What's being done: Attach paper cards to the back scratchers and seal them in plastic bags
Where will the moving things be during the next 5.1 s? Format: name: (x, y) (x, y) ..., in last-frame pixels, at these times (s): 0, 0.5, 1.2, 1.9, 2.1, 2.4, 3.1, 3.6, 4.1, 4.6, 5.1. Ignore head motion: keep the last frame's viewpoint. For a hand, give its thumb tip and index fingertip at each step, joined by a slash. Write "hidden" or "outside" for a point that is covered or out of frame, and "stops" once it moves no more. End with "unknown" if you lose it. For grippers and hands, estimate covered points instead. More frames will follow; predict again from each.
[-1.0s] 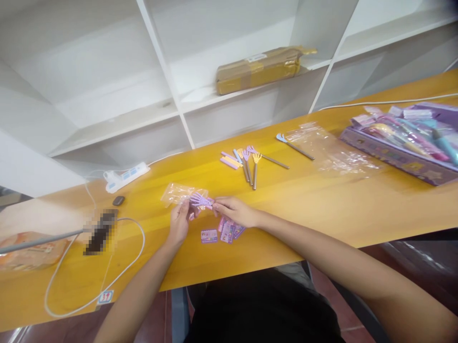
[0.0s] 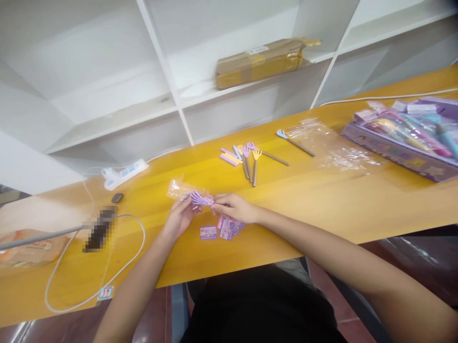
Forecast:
purple back scratcher: (213, 203) (211, 203) (204, 200) (195, 200) (184, 194) (184, 194) (183, 194) (192, 187) (193, 190) (187, 191) (193, 185)
clear plastic bag: (186, 192) (185, 190) (179, 192) (175, 195) (165, 189) (168, 190) (169, 187) (186, 182) (189, 184) (184, 187) (190, 182)
left hand: (193, 197)/(198, 195) (187, 193)/(192, 192) (181, 192)/(183, 195) (191, 196)/(196, 197) (169, 188)/(176, 188) (180, 191)/(188, 193) (192, 195)/(200, 199) (209, 208)/(212, 217) (209, 208)/(213, 215) (202, 201)/(204, 198) (208, 206)/(209, 199)
right hand: (211, 207)/(215, 216) (210, 205)/(214, 214) (210, 206)/(214, 214) (210, 204)/(212, 212) (211, 200)/(211, 207) (211, 203)/(210, 208) (210, 208)/(211, 210) (210, 217)/(210, 205) (211, 217)/(212, 209) (221, 205)/(209, 197) (212, 210)/(210, 209)

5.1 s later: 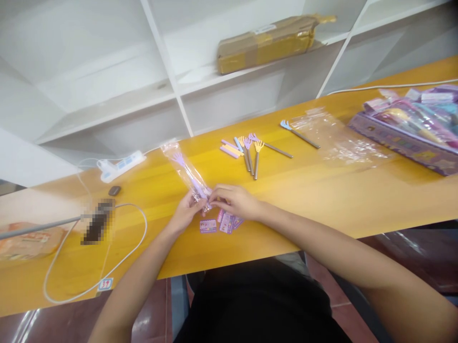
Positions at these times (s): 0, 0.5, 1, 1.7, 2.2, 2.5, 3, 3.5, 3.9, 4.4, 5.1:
purple back scratcher: (192, 178) (191, 179) (191, 181) (195, 185) (196, 186) (196, 184) (220, 207) (222, 242) (225, 253) (227, 263) (226, 264)
clear plastic bag: (188, 174) (186, 174) (184, 175) (190, 179) (192, 181) (191, 179) (220, 200) (225, 247) (227, 253) (228, 265) (227, 263)
purple paper card: hidden hidden hidden hidden hidden hidden hidden hidden hidden (227, 215) (221, 199)
left hand: (207, 199)/(208, 192) (210, 204)/(208, 192) (206, 202)/(206, 191) (215, 215)/(212, 191) (213, 207)/(213, 196) (213, 206)/(212, 196) (220, 230)/(229, 222) (207, 199)/(204, 193) (210, 200)/(207, 195) (208, 198)/(207, 198) (203, 196)/(207, 200)
right hand: (212, 203)/(210, 203) (211, 200)/(210, 191) (210, 198)/(215, 201) (211, 199)/(219, 204) (212, 202)/(222, 206) (213, 197)/(219, 204) (217, 181)/(222, 188) (210, 216)/(216, 218) (222, 201)/(225, 205) (232, 231)/(225, 220) (218, 196)/(225, 194)

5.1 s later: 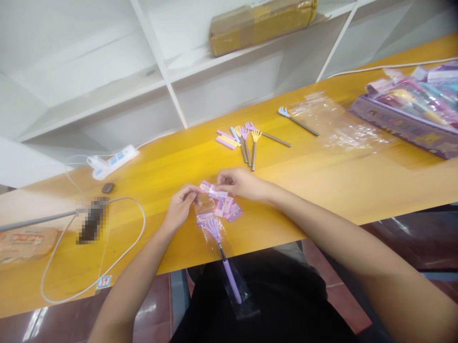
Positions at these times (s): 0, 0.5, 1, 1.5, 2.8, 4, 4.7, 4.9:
purple paper card: (217, 192) (210, 178) (206, 191) (206, 199) (207, 210) (210, 207) stops
left hand: (198, 191)/(203, 194) (198, 190)/(198, 189) (198, 190)/(196, 189) (200, 194)/(198, 188) (201, 193)/(198, 188) (215, 215)/(215, 202) (215, 212)/(215, 205) (215, 211)/(215, 203)
right hand: (214, 190)/(221, 187) (215, 179)/(221, 173) (211, 190)/(213, 187) (211, 196)/(207, 193) (213, 206)/(206, 206) (215, 205)/(217, 207) (214, 210)/(213, 205) (216, 214)/(214, 204)

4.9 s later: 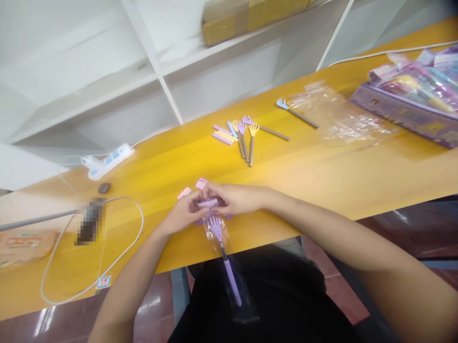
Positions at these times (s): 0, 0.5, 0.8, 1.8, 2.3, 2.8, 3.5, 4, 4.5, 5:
purple back scratcher: (225, 258) (225, 262) (224, 261) (370, 59) (435, 80) hidden hidden hidden hidden hidden
clear plastic bag: (226, 259) (226, 263) (226, 262) (355, 46) (428, 78) hidden hidden hidden hidden hidden
purple paper card: (208, 204) (208, 210) (207, 207) (317, 19) (398, 60) hidden hidden hidden hidden hidden
yellow back scratcher: (252, 145) (252, 145) (252, 145) (252, 145) (252, 145) (252, 145) (255, 145) (236, 133) (230, 137) (199, 203)
left hand: (211, 209)/(212, 201) (209, 215)/(214, 203) (212, 226)/(215, 198) (196, 206)/(201, 196) (205, 205)/(207, 200) (203, 203)/(204, 201) (190, 194)/(193, 196) (193, 196)/(196, 198) (191, 193)/(192, 196) (186, 186)/(190, 193)
right hand: (212, 212)/(210, 202) (222, 216)/(209, 206) (216, 216)/(206, 199) (380, 93)/(368, 86) (433, 95)/outside (275, 118)/(275, 120) (253, 146)/(261, 150) (235, 139)/(239, 136) (233, 142)/(238, 140) (201, 202)/(205, 203)

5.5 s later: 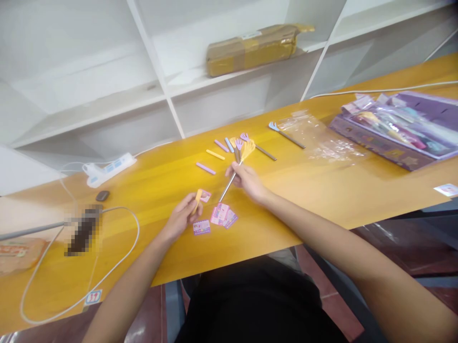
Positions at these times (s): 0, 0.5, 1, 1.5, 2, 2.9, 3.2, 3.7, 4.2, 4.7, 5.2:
yellow back scratcher: (235, 173) (231, 174) (233, 172) (232, 171) (232, 171) (221, 177) (219, 178) (217, 180) (213, 187) stops
right hand: (232, 162)/(228, 178) (232, 163)/(228, 173) (231, 166)/(227, 175) (242, 155)/(230, 169) (244, 151)/(241, 163) (239, 156)/(240, 169) (237, 158)/(239, 172) (232, 165)/(234, 178) (225, 178)/(226, 192) (224, 176)/(227, 190) (225, 177)/(225, 180)

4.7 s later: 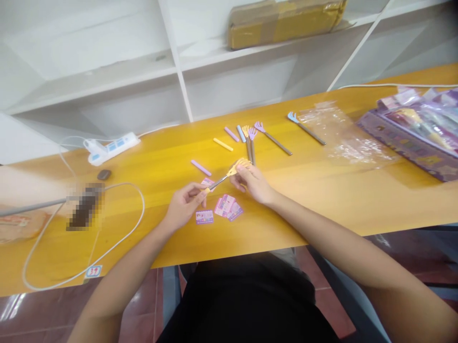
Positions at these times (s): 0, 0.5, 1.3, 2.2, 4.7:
yellow back scratcher: (225, 177) (225, 178) (222, 184) (224, 195) (268, 160)
yellow handle sleeve: (205, 192) (205, 192) (204, 197) (203, 217) (213, 209)
left hand: (207, 193)/(207, 191) (208, 193)/(209, 193) (208, 195)/(208, 195) (217, 204)/(217, 213) (219, 207)/(212, 220)
right hand: (236, 165)/(236, 180) (236, 167)/(234, 170) (232, 175)/(235, 182) (228, 175)/(223, 188) (314, 97)/(314, 111)

